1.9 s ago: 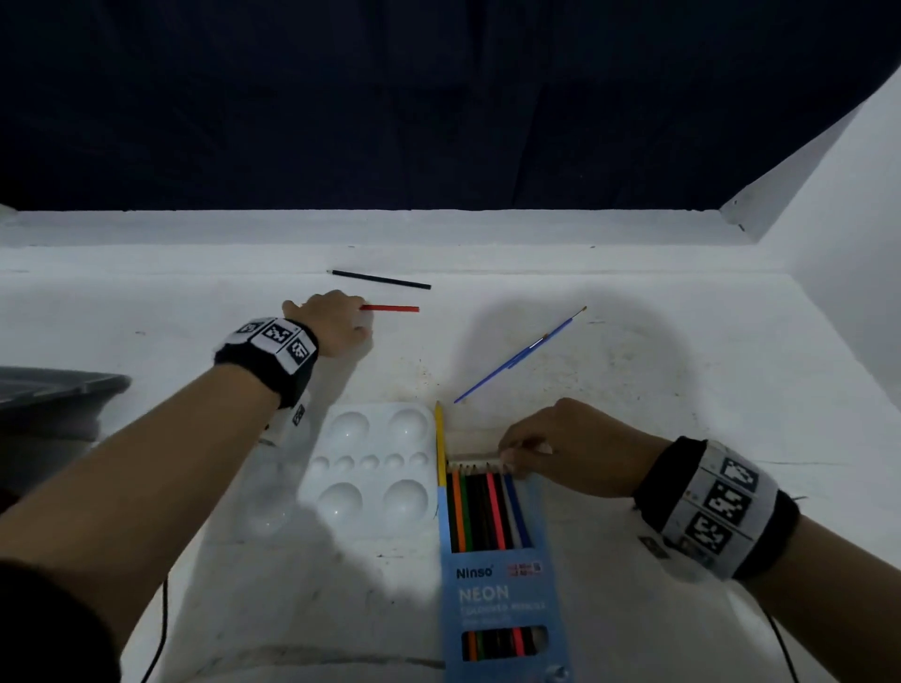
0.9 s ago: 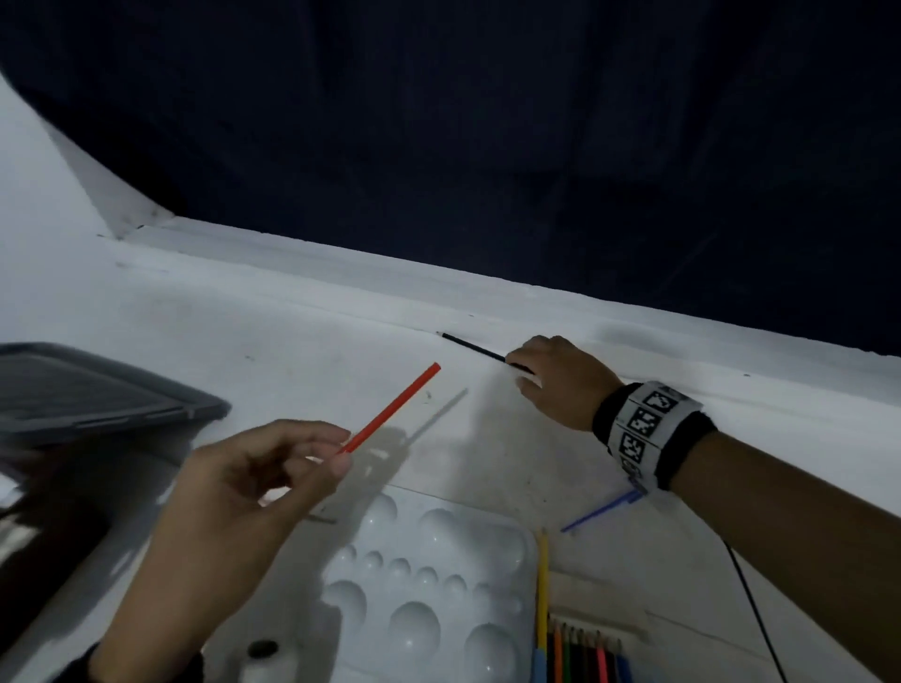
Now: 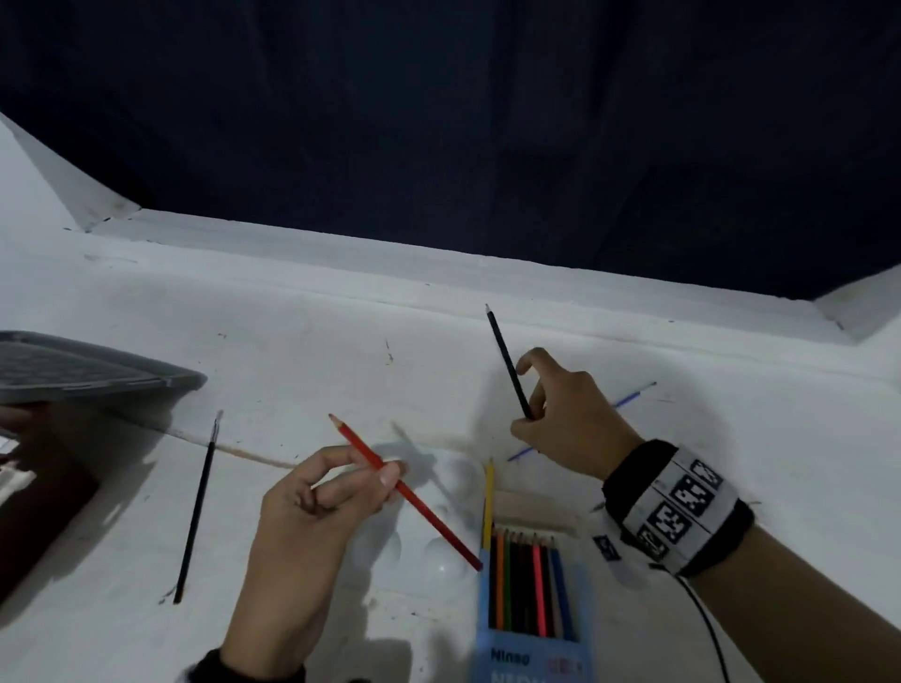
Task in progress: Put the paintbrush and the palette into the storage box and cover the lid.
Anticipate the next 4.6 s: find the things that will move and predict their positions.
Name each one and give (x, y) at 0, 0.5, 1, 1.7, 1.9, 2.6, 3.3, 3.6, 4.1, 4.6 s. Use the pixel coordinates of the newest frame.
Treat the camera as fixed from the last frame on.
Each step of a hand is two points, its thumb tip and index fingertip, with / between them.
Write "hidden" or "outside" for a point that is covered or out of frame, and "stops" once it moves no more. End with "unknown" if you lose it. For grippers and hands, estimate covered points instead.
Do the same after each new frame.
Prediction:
red pencil: (405, 491) (535, 504) (560, 570) hidden hidden hidden hidden hidden hidden hidden
black pencil: (511, 369) (574, 498) (569, 528) (571, 555) (579, 577) hidden hidden hidden hidden hidden
yellow pencil: (487, 528) (487, 528) (487, 528) (487, 528) (487, 528) (487, 528) (502, 567) (510, 565) (531, 560) (565, 552)
blue colored pencil box: (535, 638) (535, 638) (535, 638) outside outside outside outside outside outside outside
left hand: (396, 478)/(390, 464) (537, 481)/(536, 474) (563, 559)/(539, 520) (573, 599)/(552, 524) (563, 595)/(556, 518) (561, 612)/(543, 544) (511, 577)/(484, 531) (509, 609)/(484, 587) (524, 617)/(513, 603) (520, 483)/(553, 434)
right hand: (515, 423)/(516, 376) (561, 510)/(572, 513) (568, 546)/(571, 472) (579, 589)/(552, 525) (587, 597)/(573, 592) (570, 600)/(558, 589) (568, 609)/(555, 551) (574, 615)/(546, 548) (557, 585)/(554, 549) (660, 549)/(653, 465)

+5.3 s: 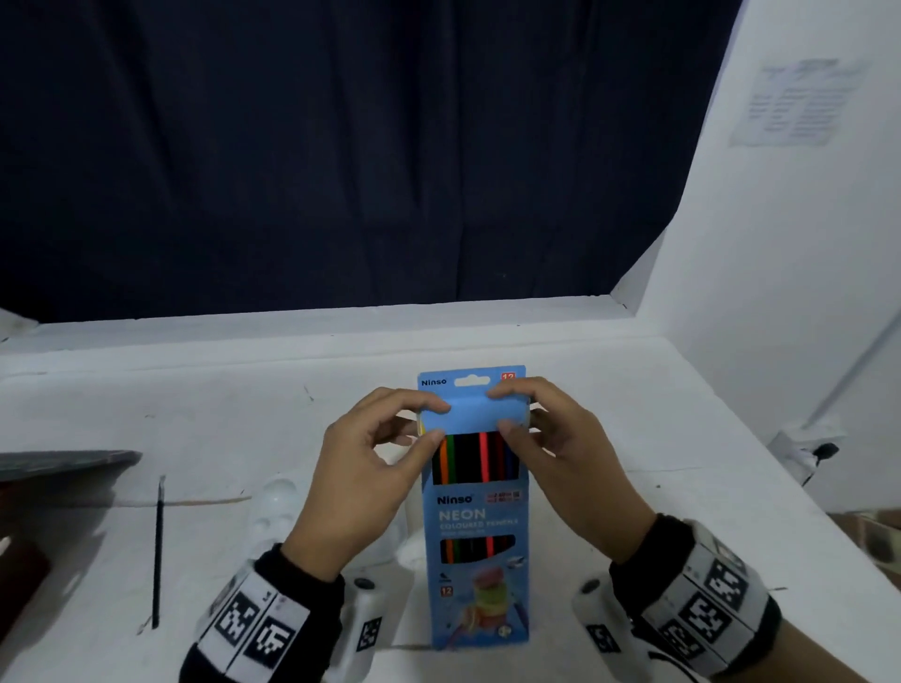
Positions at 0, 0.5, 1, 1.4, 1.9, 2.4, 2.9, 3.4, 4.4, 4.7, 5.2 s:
blue colored pencil box: (476, 510) (479, 550) (487, 567) (472, 570) (384, 588) (75, 621) outside outside outside outside outside
left hand: (441, 435)/(446, 411) (453, 510)/(446, 486) (457, 545)/(452, 519) (430, 564)/(419, 518) (235, 647)/(251, 595) outside outside outside outside outside outside
right hand: (505, 419)/(492, 404) (514, 491)/(497, 477) (536, 545)/(518, 491) (514, 591)/(497, 554) (442, 563)/(426, 562) (115, 595)/(88, 603) outside outside outside outside outside

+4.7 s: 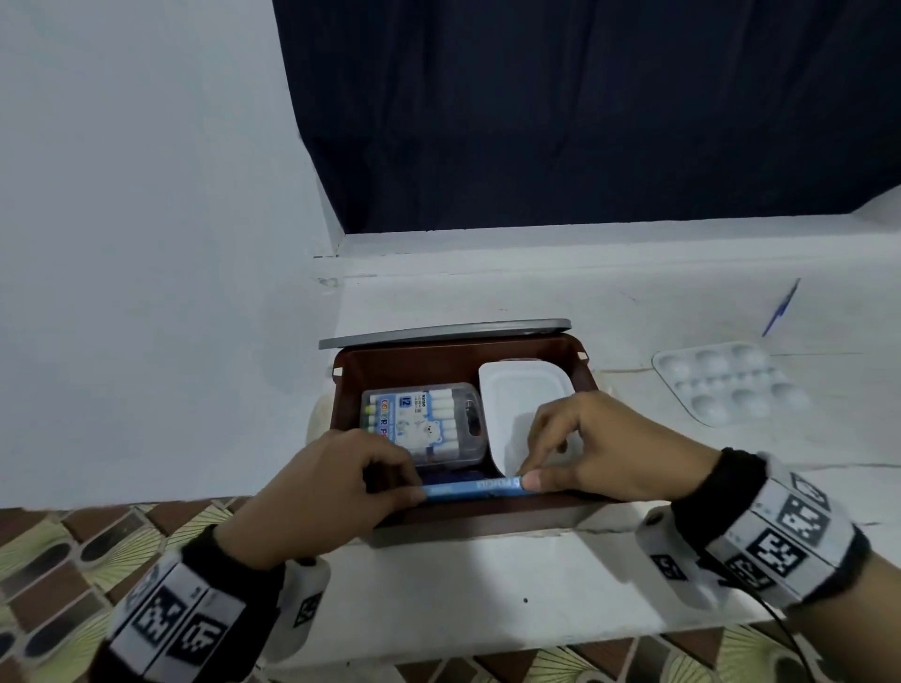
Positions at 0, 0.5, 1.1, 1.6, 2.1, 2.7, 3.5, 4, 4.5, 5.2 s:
blue colored pencil box: (467, 490) (484, 498) stops
black paintbrush: (583, 394) (583, 394) (583, 394) (601, 405) (589, 417) (627, 350) (736, 322) (754, 319) (766, 374) (845, 381)
blue paintbrush: (774, 317) (774, 317) (774, 317) (774, 317) (774, 317) (774, 317) (783, 311) (799, 302) (798, 355) (861, 359)
blue paintbrush: (790, 297) (790, 297) (790, 297) (790, 297) (790, 297) (790, 297) (789, 297) (809, 305) (845, 359) (869, 357)
left hand: (428, 492)/(419, 490) (443, 475)/(449, 474) (689, 414)/(682, 415) (676, 417)/(664, 396) (627, 392)/(632, 380) (685, 338)/(686, 330) (783, 318)/(788, 313) (795, 310)/(815, 310) (810, 361)/(830, 364) outside
right hand: (518, 485)/(520, 480) (524, 472)/(523, 455) (777, 422)/(769, 417) (864, 406)/(868, 407) (789, 346)/(789, 346) (841, 306)/(845, 311) (813, 291)/(789, 290) (819, 308)/(820, 300) (845, 342)/(851, 343) (864, 327)/(871, 343)

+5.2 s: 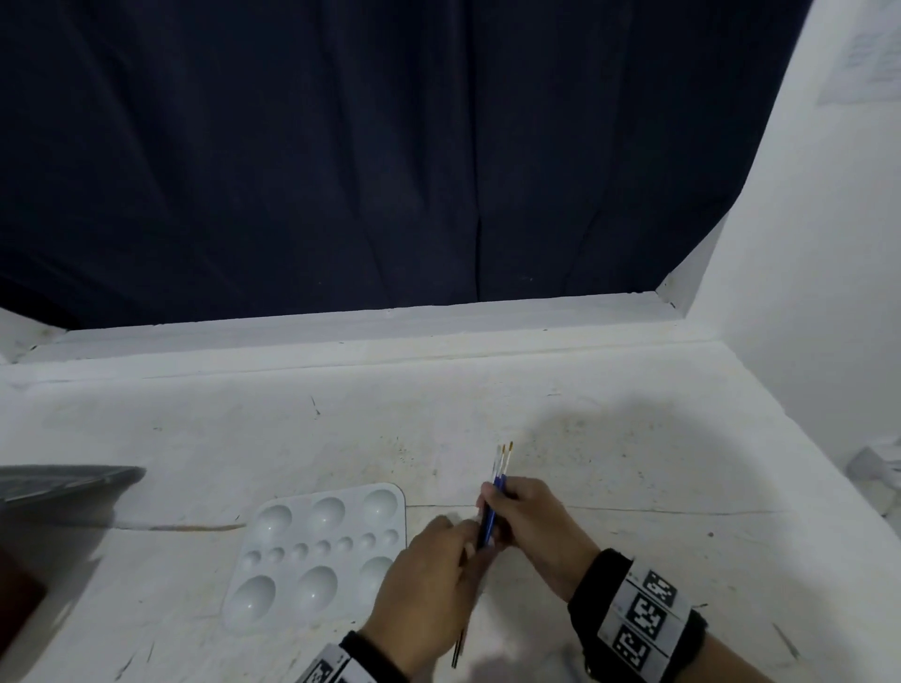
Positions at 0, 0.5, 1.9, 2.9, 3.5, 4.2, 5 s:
black paintbrush: (477, 553) (458, 412) outside outside stops
blue paintbrush: (484, 527) (467, 399) outside outside stops
blue paintbrush: (490, 527) (472, 398) outside outside stops
white paint palette: (320, 552) (320, 552) (320, 552) (320, 552) (212, 582) (137, 584) outside
left hand: (498, 540)/(487, 558) (403, 423)/(473, 423) outside outside outside outside outside
right hand: (484, 484)/(476, 512) (461, 357)/(465, 380) outside outside (83, 669)/(143, 648) (56, 640)/(86, 608) outside

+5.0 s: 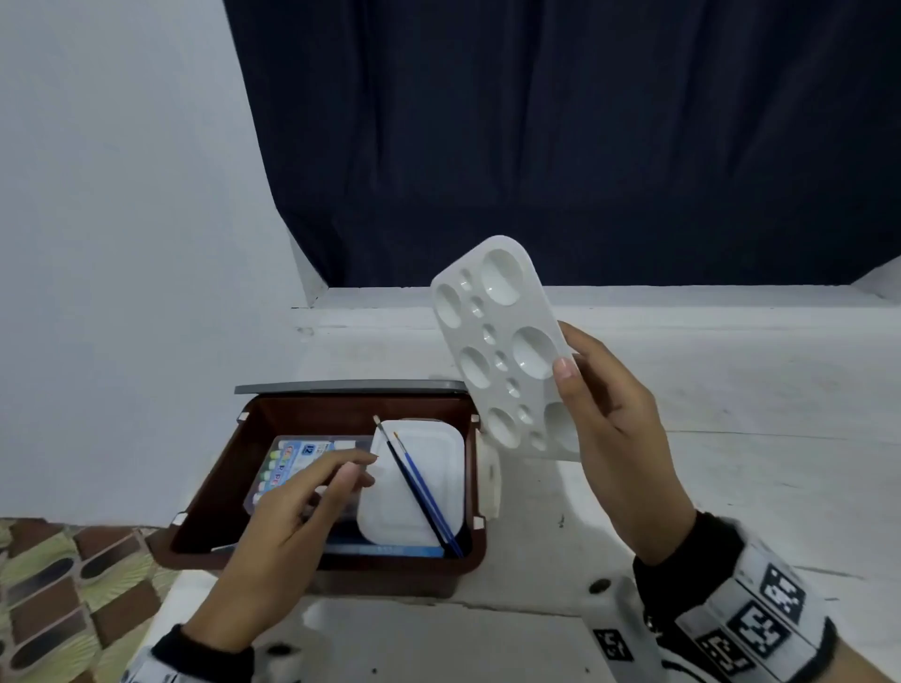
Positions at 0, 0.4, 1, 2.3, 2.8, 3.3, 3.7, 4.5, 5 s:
white paint palette: (504, 352) (358, 404) (372, 468) hidden hidden hidden hidden hidden hidden
gray storage box lid: (352, 386) (352, 386) (414, 385) (380, 481) (386, 479) (391, 484) (387, 482) (399, 489) (398, 448)
brown storage box: (335, 490) (335, 490) (335, 490) (335, 490) (335, 490) (335, 490) (335, 490) (307, 578) (348, 505)
left hand: (355, 468)/(380, 464) (194, 384)/(213, 371) (291, 383)/(294, 392) (203, 500)/(216, 484) (204, 477)/(225, 453) (213, 495)/(220, 450) (215, 487)/(229, 441) (227, 480)/(225, 419) (271, 424)/(266, 386)
right hand: (565, 359)/(541, 320) (388, 404)/(348, 368) (345, 508)/(342, 478) (421, 487)/(424, 472) (463, 450)/(473, 417) (462, 445)/(479, 417) (445, 446)/(466, 410) (429, 462)/(463, 422) (439, 410)/(466, 378)

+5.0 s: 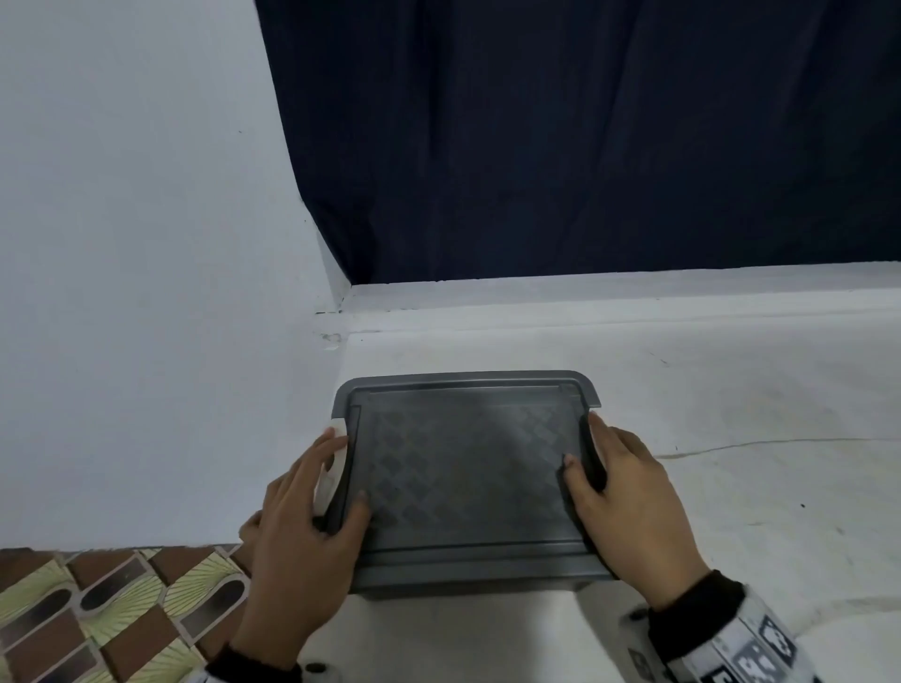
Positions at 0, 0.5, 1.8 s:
gray storage box lid: (467, 475) (462, 387) (451, 308)
brown storage box: (472, 584) (469, 471) hidden
left hand: (363, 491)/(348, 440) (374, 403)/(359, 363) (398, 311)/(382, 291)
right hand: (567, 456)/(587, 410) (546, 374)/(549, 348) (518, 313)/(523, 295)

